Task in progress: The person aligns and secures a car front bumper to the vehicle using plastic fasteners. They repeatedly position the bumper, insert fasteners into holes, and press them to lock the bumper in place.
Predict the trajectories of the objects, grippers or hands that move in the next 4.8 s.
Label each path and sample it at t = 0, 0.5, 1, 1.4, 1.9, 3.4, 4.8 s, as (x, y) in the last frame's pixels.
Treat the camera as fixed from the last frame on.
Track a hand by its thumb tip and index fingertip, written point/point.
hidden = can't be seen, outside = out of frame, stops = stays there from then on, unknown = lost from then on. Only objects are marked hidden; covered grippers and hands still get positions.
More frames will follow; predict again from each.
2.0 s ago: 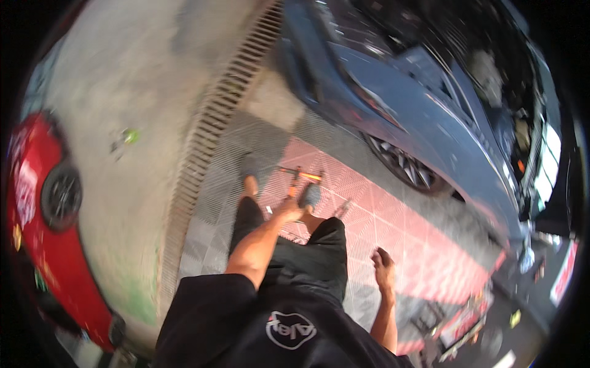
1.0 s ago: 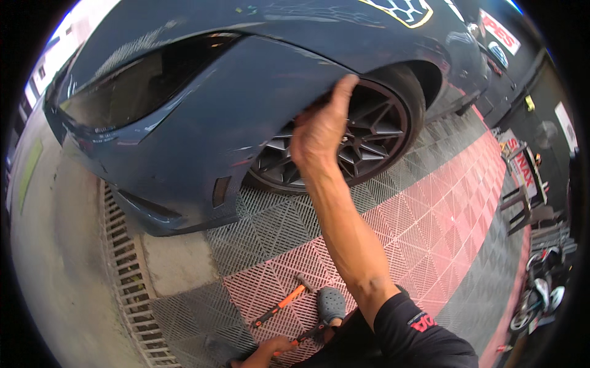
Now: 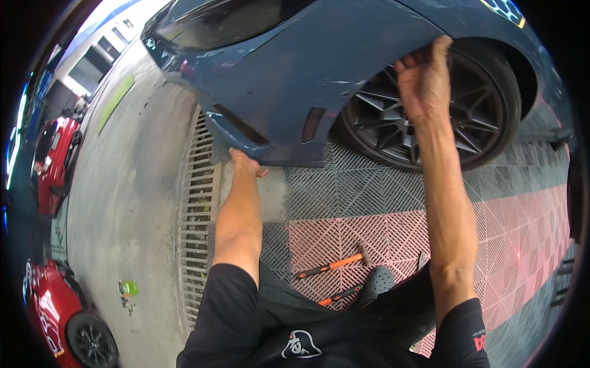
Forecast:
blue-gray car front bumper: (281, 83) (280, 81) (265, 81) (279, 87) (282, 85) (248, 94) (254, 104)
left hand: (230, 146)/(250, 158) (222, 145)/(237, 149) (221, 152)/(233, 151) (223, 152)/(234, 152) (223, 150)/(235, 150) (234, 163)/(238, 168) (356, 65)/(343, 77)
right hand: (450, 41)/(418, 26) (451, 40)/(411, 26) (444, 40)/(401, 27) (508, 55)/(455, 8) (506, 41)/(481, 20) (434, 35)/(420, 38) (423, 48)/(406, 44)

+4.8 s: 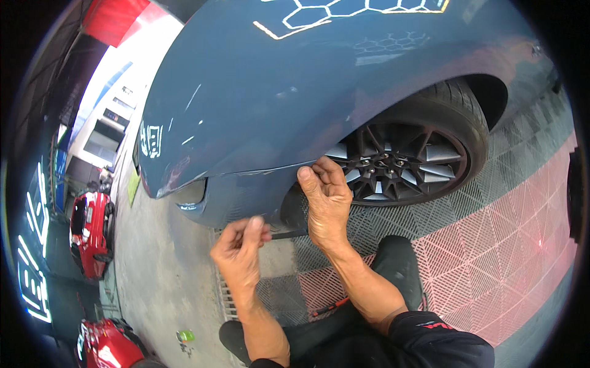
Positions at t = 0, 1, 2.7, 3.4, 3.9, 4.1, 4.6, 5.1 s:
blue-gray car front bumper: (240, 202) (224, 198) (226, 202) (227, 201) (235, 203) (242, 205) (228, 214) (222, 216)
left hand: (256, 218)/(257, 222) (280, 176)/(285, 189) (286, 170)/(297, 186) (292, 170)/(299, 190) (297, 169)/(311, 186) (323, 175)/(334, 195) (293, 163)/(297, 181) (290, 171)/(292, 188)
right hand: (309, 168)/(304, 156) (293, 173)/(293, 176) (308, 166)/(305, 161) (329, 154)/(330, 141) (375, 129)/(355, 119) (370, 122)/(349, 116) (316, 153)/(312, 155) (326, 152)/(322, 144)

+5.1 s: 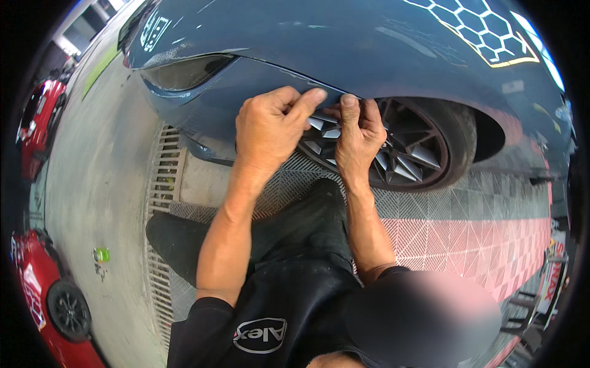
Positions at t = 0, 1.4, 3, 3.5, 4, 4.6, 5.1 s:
blue-gray car front bumper: (212, 112) (229, 110) (208, 124) (229, 103) (245, 89) (235, 107) (235, 107)
hammer with light orange and black handle: hidden hidden (270, 253) (270, 253) (270, 253) (260, 253) (281, 241)
hammer with red-orange and black handle: hidden hidden hidden (258, 279) (256, 284) (265, 261) (290, 252)
left hand: (316, 96)/(303, 113) (242, 234)/(244, 212) (141, 33)/(164, 20) unknown
right hand: (359, 97)/(352, 89) (319, 80)/(399, 88) (259, 138)/(317, 142) (325, 260)/(320, 259) (282, 275)/(289, 272) (272, 242)/(273, 241) (310, 243)/(311, 247)

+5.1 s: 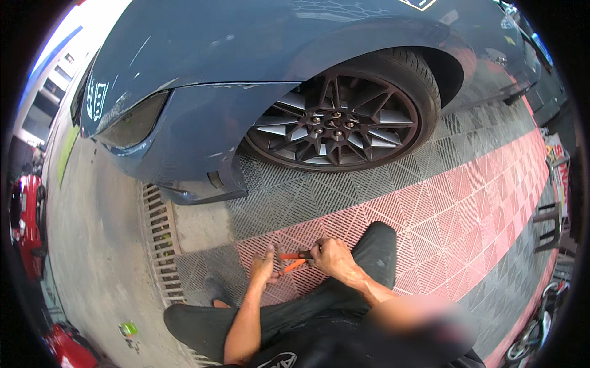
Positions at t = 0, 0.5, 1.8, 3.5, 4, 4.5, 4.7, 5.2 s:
blue-gray car front bumper: (189, 147) (189, 147) (178, 158) (183, 149) (183, 149) (183, 149) (183, 149) (195, 149)
hammer with light orange and black handle: (289, 257) (286, 270) (281, 268) stops
left hand: (272, 246)/(258, 256) (282, 252)/(280, 258) (200, 150)/(220, 91) unknown
right hand: (315, 248)/(318, 251) (324, 259)/(323, 263) (398, 43)/(357, 16) (344, 176)/(331, 198) (325, 200)/(320, 215) (380, 79)/(337, 82) (357, 56)/(317, 56) (316, 96)/(304, 82)

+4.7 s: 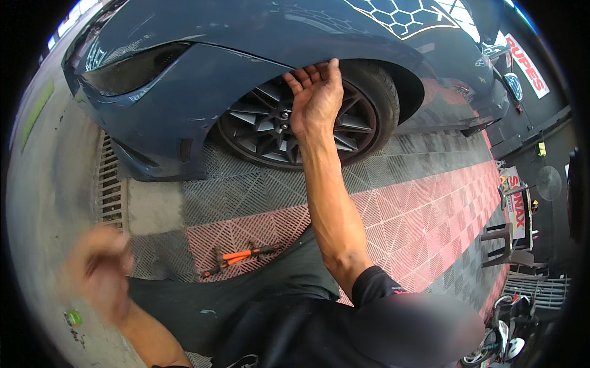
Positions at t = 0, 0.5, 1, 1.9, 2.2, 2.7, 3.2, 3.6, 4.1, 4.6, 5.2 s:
blue-gray car front bumper: (166, 112) (180, 117) (168, 127) (138, 123) (133, 121) (136, 120) (140, 120) (142, 123) (143, 122) (148, 125) (166, 128)
left hand: (116, 268)/(122, 252) (205, 234)/(202, 224) (77, 58)/(90, 39) (90, 50)/(113, 38) (89, 50)/(113, 38) (91, 48)/(112, 38) stops
right hand: (346, 64)/(313, 58) (306, 86)/(298, 75) (287, 94)/(292, 88) (276, 124)/(279, 117) (316, 108)/(297, 102) (314, 100)/(299, 100) (308, 96)/(300, 95) (308, 103)/(292, 103) (303, 91)/(294, 99) (300, 93)/(283, 102) (286, 81)/(274, 92)

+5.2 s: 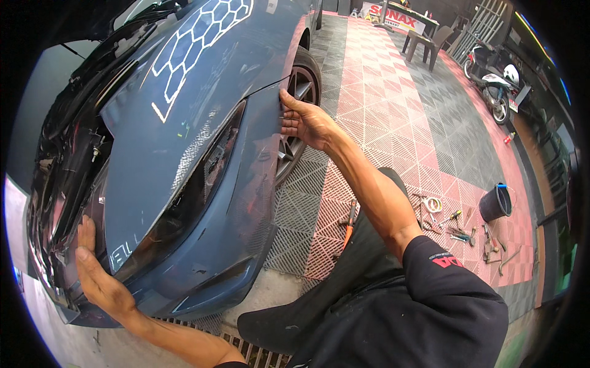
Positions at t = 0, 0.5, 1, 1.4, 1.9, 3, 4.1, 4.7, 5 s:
blue-gray car front bumper: (230, 225) (226, 218) (204, 200) (230, 170) (233, 165) (239, 161) hidden (231, 247) (231, 247)
left hand: (79, 248)/(85, 221) (148, 351)/(130, 312) (277, 183)/(264, 185) (254, 154)/(258, 128) (255, 163)/(257, 130) (260, 167)/(262, 131) (305, 236)/(288, 240) (272, 251)/(244, 262) (349, 254)/(325, 263)
right hand: (285, 90)/(275, 109) (290, 90)/(276, 114) (294, 89)/(265, 112) (290, 100)/(277, 121) (262, 138)/(246, 139) (264, 147)/(240, 149) (270, 174)/(256, 182) (266, 146)/(262, 147) (263, 178)/(264, 180)

